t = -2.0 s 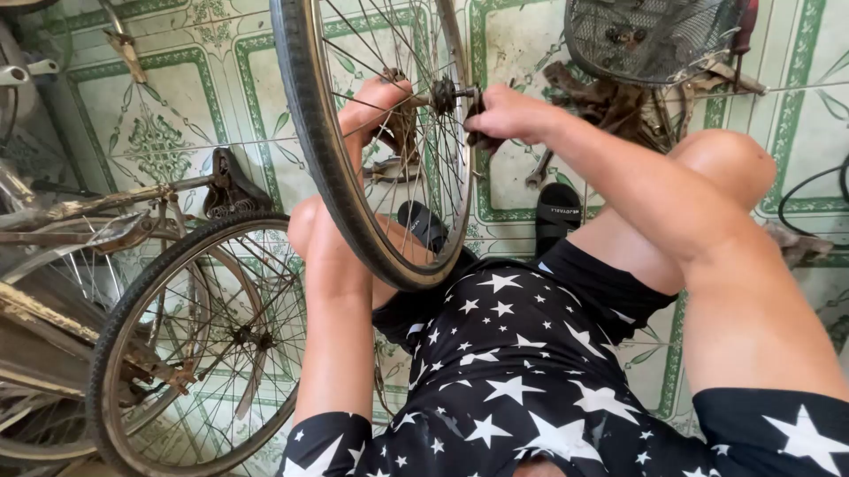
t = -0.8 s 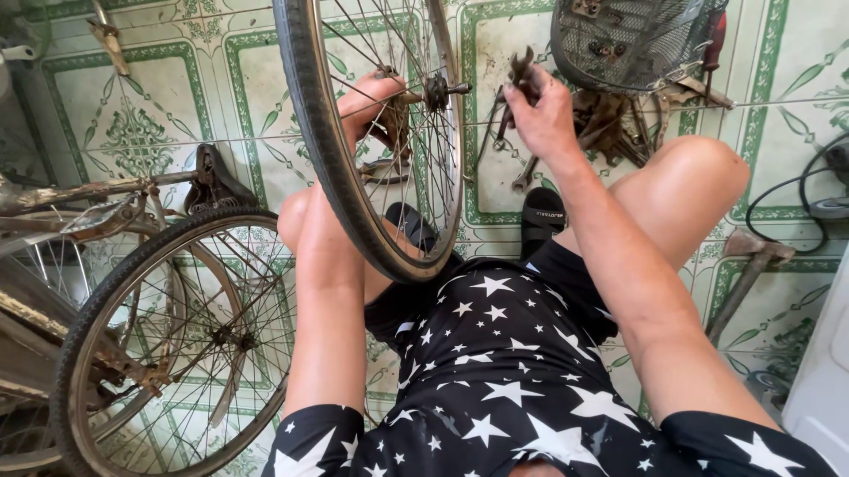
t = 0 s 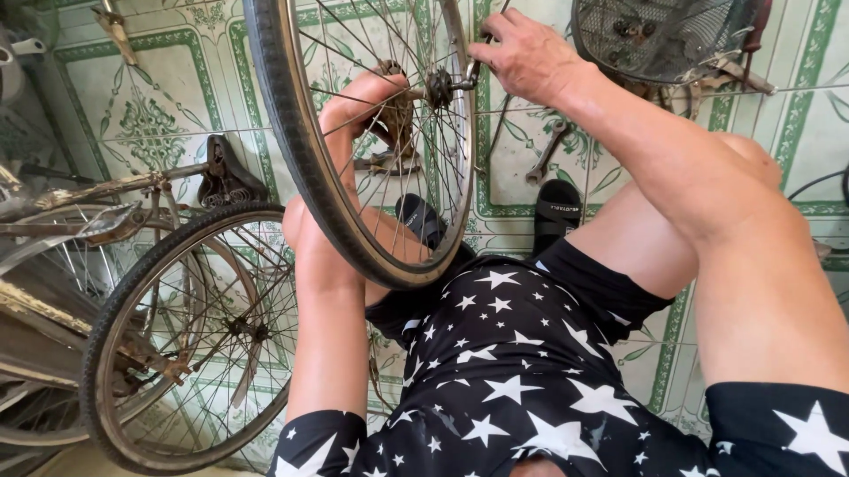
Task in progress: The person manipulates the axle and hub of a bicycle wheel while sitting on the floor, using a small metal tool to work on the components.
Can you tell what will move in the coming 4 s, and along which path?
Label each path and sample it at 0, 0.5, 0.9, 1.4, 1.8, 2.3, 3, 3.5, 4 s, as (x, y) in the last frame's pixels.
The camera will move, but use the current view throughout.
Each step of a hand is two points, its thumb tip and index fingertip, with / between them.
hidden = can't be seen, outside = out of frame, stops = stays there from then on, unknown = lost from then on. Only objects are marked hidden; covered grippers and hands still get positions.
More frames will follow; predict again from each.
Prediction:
small metal open-end wrench: (488, 36) (477, 47) (486, 85) (483, 140) (472, 130) (491, 140) (510, 45) (490, 43) (485, 87)
left hand: (382, 130)/(395, 107) (386, 116)/(398, 94) (383, 118)/(395, 98) (385, 119)/(398, 102) (389, 120)/(400, 105) (380, 101)/(392, 89) (385, 85)/(391, 95) (405, 80)/(396, 98) (406, 81)/(399, 94)
right hand: (503, 57)/(472, 47) (495, 65)/(473, 59) (503, 95)/(508, 101) (470, 114)/(475, 123) (467, 98)/(462, 111) (476, 136)/(474, 139) (514, 62)/(489, 42) (505, 66)/(473, 46) (501, 100)/(501, 96)

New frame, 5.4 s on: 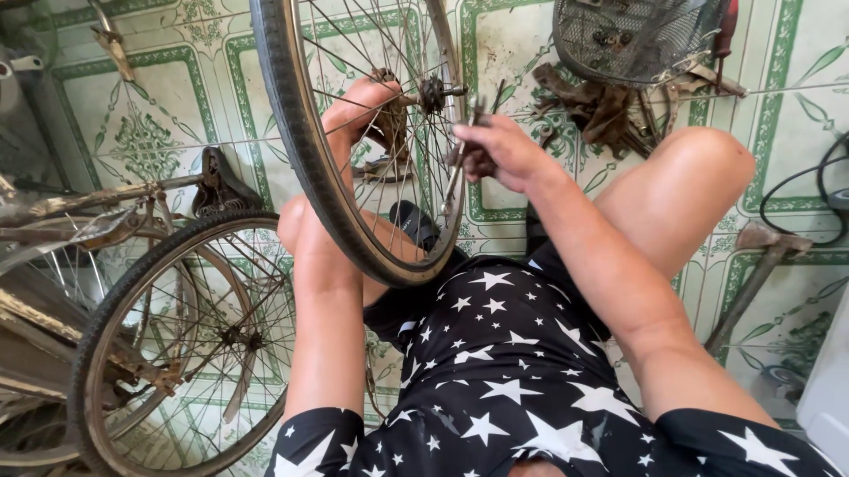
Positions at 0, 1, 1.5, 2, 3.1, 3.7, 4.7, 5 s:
bicycle wheel with grey tire and rusty hub: (379, 98) (363, 106) (368, 93) (370, 102) (368, 109) (361, 110) (370, 113) (368, 114)
small metal open-end wrench: (462, 156) (479, 62) (458, 62) (465, 104) (446, 155) (485, 81) (466, 69) (463, 105)
left hand: (382, 98)/(387, 104) (347, 135)/(368, 106) (342, 119)/(376, 106) (337, 129)/(369, 111) (367, 143)/(373, 107) (348, 122)/(365, 110) (389, 99)/(385, 108) (386, 104)/(382, 109)
right hand: (464, 130)/(463, 136) (480, 80)/(457, 65) (474, 85)/(453, 76) (474, 126)/(478, 125) (438, 143)/(441, 153) (482, 87)/(484, 81) (480, 89)/(467, 80) (477, 121)/(479, 120)

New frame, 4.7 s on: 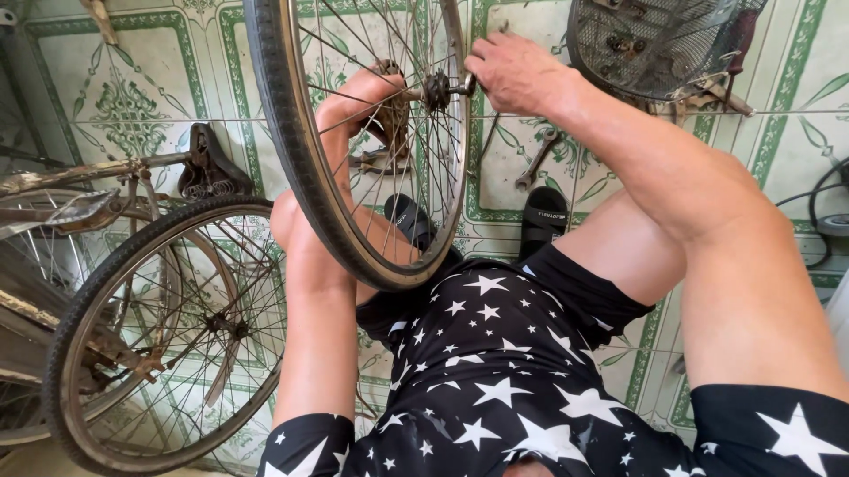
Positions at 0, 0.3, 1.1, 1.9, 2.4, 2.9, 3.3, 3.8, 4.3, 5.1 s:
small metal open-end wrench: (483, 58) (476, 96) (463, 134) (542, 64) (509, 53) (479, 51) (480, 57) (477, 76) (475, 106) (470, 143)
left hand: (401, 82)/(395, 92) (396, 87)/(392, 92) (380, 107)/(403, 92) (386, 94)/(398, 90) (377, 95)/(387, 99) (400, 88)/(393, 98) (403, 88)/(393, 102) (395, 92)/(387, 107) (391, 112)/(386, 122) (399, 126)/(392, 129)
right hand: (495, 82)/(483, 71) (489, 114)/(491, 112) (463, 102)/(460, 113) (526, 70)/(517, 61) (503, 72)/(488, 58) (491, 78)/(463, 58) (494, 82)/(470, 66) (492, 98)/(489, 89) (481, 112)/(487, 114) (464, 112)/(459, 126)

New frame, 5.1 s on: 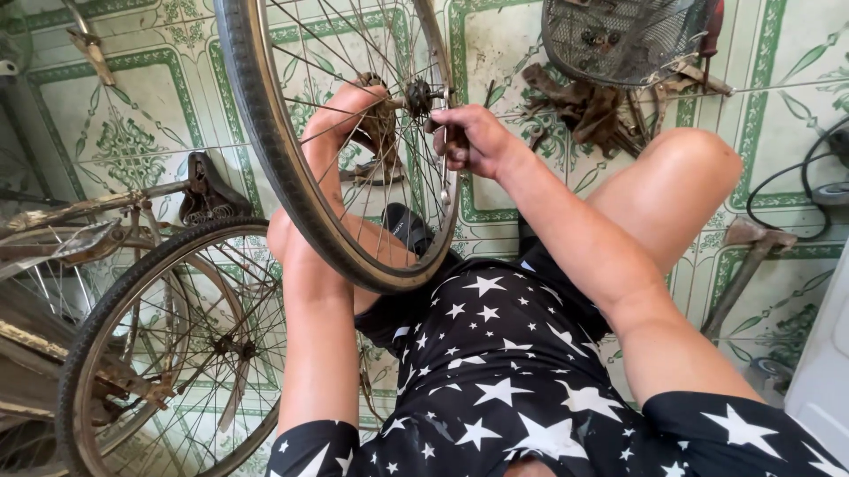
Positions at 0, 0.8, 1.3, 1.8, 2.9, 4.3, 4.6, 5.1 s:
bicycle wheel with grey tire and rusty hub: (361, 102) (346, 106) (345, 113) (354, 108) (346, 112) (355, 96) (367, 99) (349, 99)
small metal open-end wrench: (446, 144) (494, 74) (471, 58) (452, 56) (455, 148) (447, 141) (453, 140) (504, 38)
left hand: (367, 132)/(363, 136) (357, 133)/(357, 130) (365, 98)/(362, 106) (378, 99)/(375, 105) (338, 148)/(361, 117) (373, 94)/(374, 97) (386, 99)/(385, 98) (361, 102)/(373, 92)
right hand: (437, 114)/(434, 129) (480, 86)/(483, 90) (472, 73)/(453, 62) (463, 73)/(440, 62) (450, 130)/(456, 132) (436, 115)/(439, 126) (444, 117)/(448, 125) (496, 60)/(494, 43)

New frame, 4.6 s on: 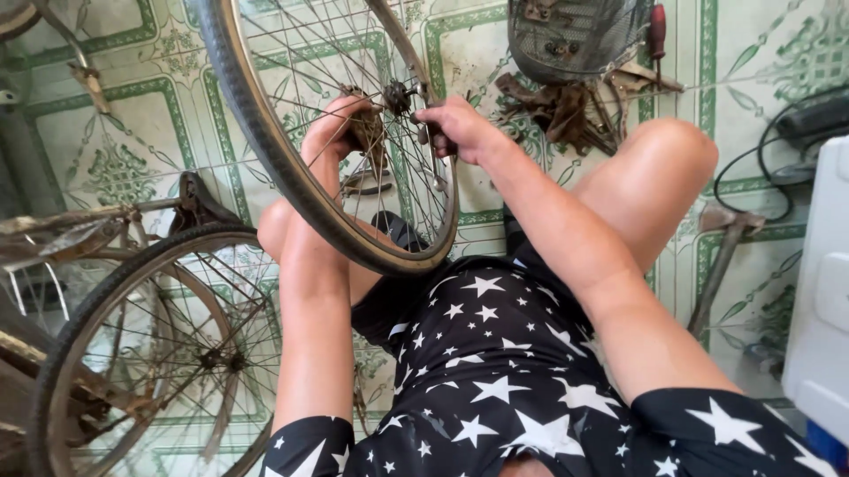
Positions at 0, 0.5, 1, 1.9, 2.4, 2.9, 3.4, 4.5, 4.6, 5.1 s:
bicycle wheel with grey tire and rusty hub: (349, 103) (331, 102) (285, 79) (313, 92) (294, 96) (308, 88) (311, 89) (340, 104) (333, 97) (343, 102)
small metal open-end wrench: (430, 135) (466, 37) (435, 65) (401, 37) (410, 90) (408, 119) (405, 122) (441, 129) (455, 105) (445, 39)
left hand: (367, 103)/(366, 103) (342, 103)/(353, 95) (285, 111)/(295, 79) (316, 78)/(323, 80) (290, 91)/(304, 77) (301, 84)/(317, 78) (304, 101)/(320, 85) (347, 104)/(350, 93) (342, 107)/(348, 92) (354, 80)/(355, 88)
right hand: (420, 114)/(424, 121) (461, 56)/(458, 42) (443, 67)/(429, 55) (418, 55)/(397, 46) (414, 107)/(419, 106) (398, 98)/(397, 107) (397, 97)/(394, 107) (432, 138)/(432, 131) (445, 115)/(448, 109) (452, 59)/(425, 45)

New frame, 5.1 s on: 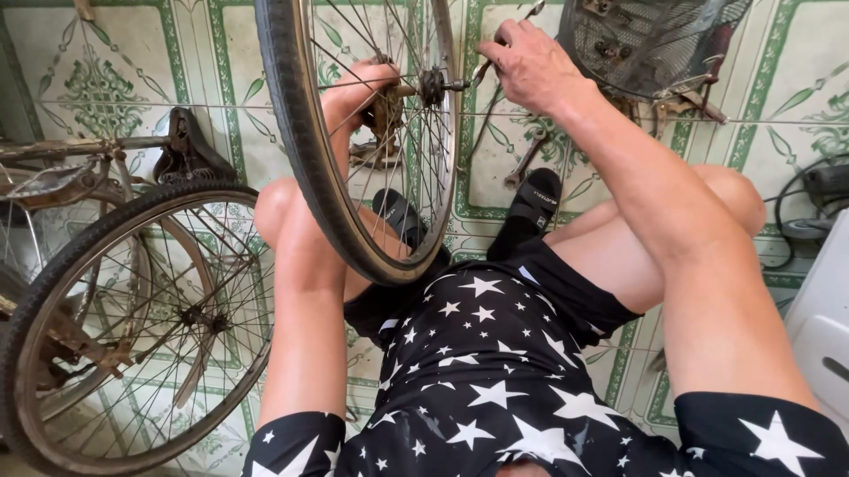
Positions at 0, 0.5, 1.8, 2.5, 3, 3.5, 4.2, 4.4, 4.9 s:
bicycle wheel with grey tire and rusty hub: (378, 90) (374, 93) (382, 90) (377, 93) (377, 92) (381, 89) (382, 89) (383, 87) (397, 83)
small metal open-end wrench: (504, 42) (466, 45) (448, 136) (443, 133) (430, 146) (506, 86) (494, 48) (480, 54) (482, 54)
left hand: (395, 68)/(393, 76) (391, 69)/(391, 73) (390, 64)/(389, 68) (381, 66)/(384, 67) (378, 65)/(384, 66) (383, 88)/(391, 78) (400, 80)/(398, 91) (405, 79)/(403, 92) (407, 75)/(412, 76)
right hand: (507, 65)/(480, 44) (484, 65)/(454, 44) (442, 111)/(442, 121) (430, 107)/(427, 116) (424, 121)/(421, 129) (495, 96)/(495, 91) (510, 57)/(482, 44) (502, 59)/(476, 52) (494, 74)/(478, 68)

